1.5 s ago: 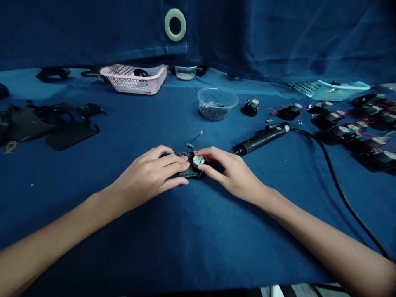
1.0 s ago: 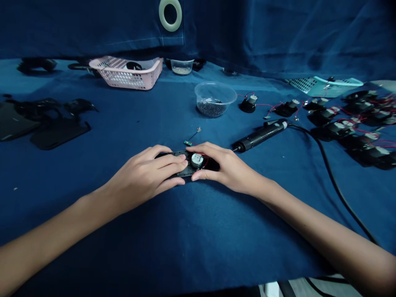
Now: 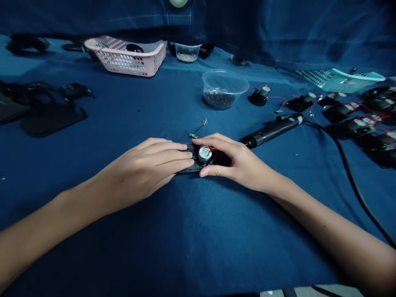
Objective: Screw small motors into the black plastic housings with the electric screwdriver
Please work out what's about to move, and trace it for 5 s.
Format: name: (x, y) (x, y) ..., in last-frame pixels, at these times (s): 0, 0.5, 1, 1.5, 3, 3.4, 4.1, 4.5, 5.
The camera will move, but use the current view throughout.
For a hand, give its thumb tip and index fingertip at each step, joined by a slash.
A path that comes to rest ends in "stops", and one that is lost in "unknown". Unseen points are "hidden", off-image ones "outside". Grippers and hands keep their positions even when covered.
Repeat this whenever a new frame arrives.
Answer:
left hand: (176, 172)/(196, 166) (175, 170)/(196, 166) (173, 170)/(192, 166) (173, 174)/(194, 169) (175, 176)/(195, 173) (173, 177)/(196, 173) (177, 176)/(194, 168) (178, 179)/(194, 169) (178, 180)/(194, 168)
right hand: (200, 175)/(191, 143) (202, 163)/(194, 151) (202, 164)/(196, 152) (197, 183)/(190, 144) (206, 167)/(196, 151) (201, 171)/(193, 145) (202, 165)/(200, 156) (202, 168)/(194, 145) (202, 165)/(200, 156)

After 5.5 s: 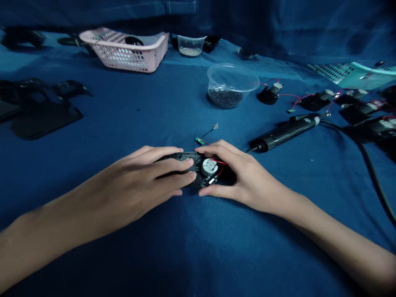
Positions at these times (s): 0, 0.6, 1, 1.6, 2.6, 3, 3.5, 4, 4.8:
black oblong plastic housing: (194, 169) (197, 167) (196, 168) (188, 189) (231, 181) (231, 177) stops
small motor with red wires: (209, 167) (209, 167) (208, 167) (211, 165) (204, 175) (203, 169) stops
left hand: (178, 189)/(197, 178) (182, 192)/(201, 180) (181, 190)/(201, 180) (202, 168)/(216, 158) (218, 189)/(225, 157) (220, 200)/(227, 162) (216, 196)/(222, 161) (223, 203)/(218, 167) (207, 199)/(212, 164)
right hand: (200, 197)/(196, 151) (200, 199)/(196, 152) (198, 198)/(194, 155) (224, 166)/(200, 133) (233, 207)/(213, 184) (233, 206)/(212, 184) (234, 205)/(214, 185) (236, 199)/(214, 185) (237, 198)/(216, 187)

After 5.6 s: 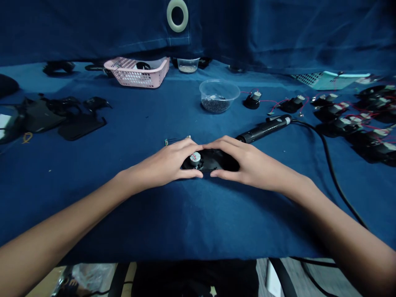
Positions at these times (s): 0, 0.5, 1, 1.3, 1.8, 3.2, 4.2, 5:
black electric screwdriver: (264, 130) (264, 130) (261, 130) (260, 130) (315, 110) (279, 114) (266, 119) (262, 121)
tiny screw: hidden hidden hidden hidden hidden (231, 120) (218, 124) (218, 122)
left hand: (204, 176)/(207, 150) (202, 175)/(207, 147) (201, 176)/(206, 150) (200, 178)/(204, 150) (213, 99)/(215, 101) (225, 125)/(228, 121) (210, 126)/(218, 128) (212, 124)/(214, 124)
right hand: (214, 174)/(201, 148) (224, 148)/(222, 137) unknown

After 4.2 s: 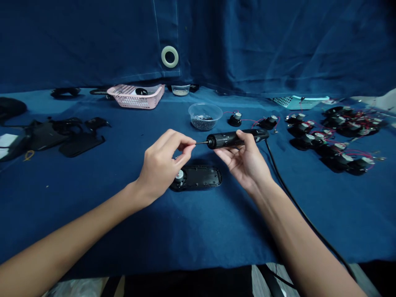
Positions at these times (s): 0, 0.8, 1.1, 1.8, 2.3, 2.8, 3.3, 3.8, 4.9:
black electric screwdriver: (238, 138) (234, 139) (234, 140) (235, 139) (235, 139) (235, 139) (240, 138) (304, 107) (204, 116)
tiny screw: (196, 144) (194, 142) (194, 142) (192, 143) (192, 144) (191, 143) (193, 148) (221, 151) hidden
left hand: (189, 145)/(195, 147) (190, 144)/(192, 144) (188, 143)/(194, 142) (189, 147)/(190, 132) (188, 146)/(194, 138) (189, 147)/(189, 142) (190, 150)/(190, 149) (188, 188)/(189, 162) (191, 190)/(191, 165)
right hand: (236, 131)/(228, 136) (235, 132)/(226, 137) (235, 131)/(226, 136) (236, 131)/(227, 136) (236, 132)/(227, 136) (235, 132)/(226, 137) (238, 131)/(231, 137) (290, 106)/(293, 104) (189, 112)/(198, 115)

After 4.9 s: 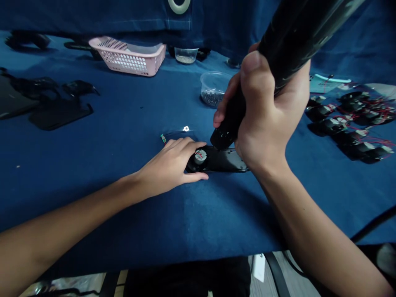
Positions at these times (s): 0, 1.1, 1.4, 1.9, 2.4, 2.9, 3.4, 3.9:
black electric screwdriver: (275, 58) (305, 27) hidden hidden hidden hidden hidden hidden

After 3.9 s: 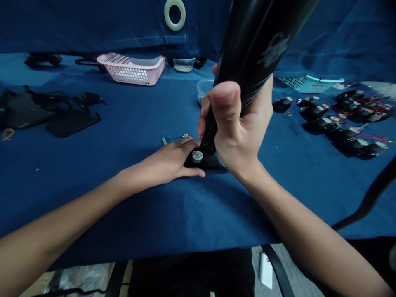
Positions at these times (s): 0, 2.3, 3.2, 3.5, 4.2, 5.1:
black electric screwdriver: (246, 61) hidden (240, 61) (245, 60) (286, 70) (292, 72)

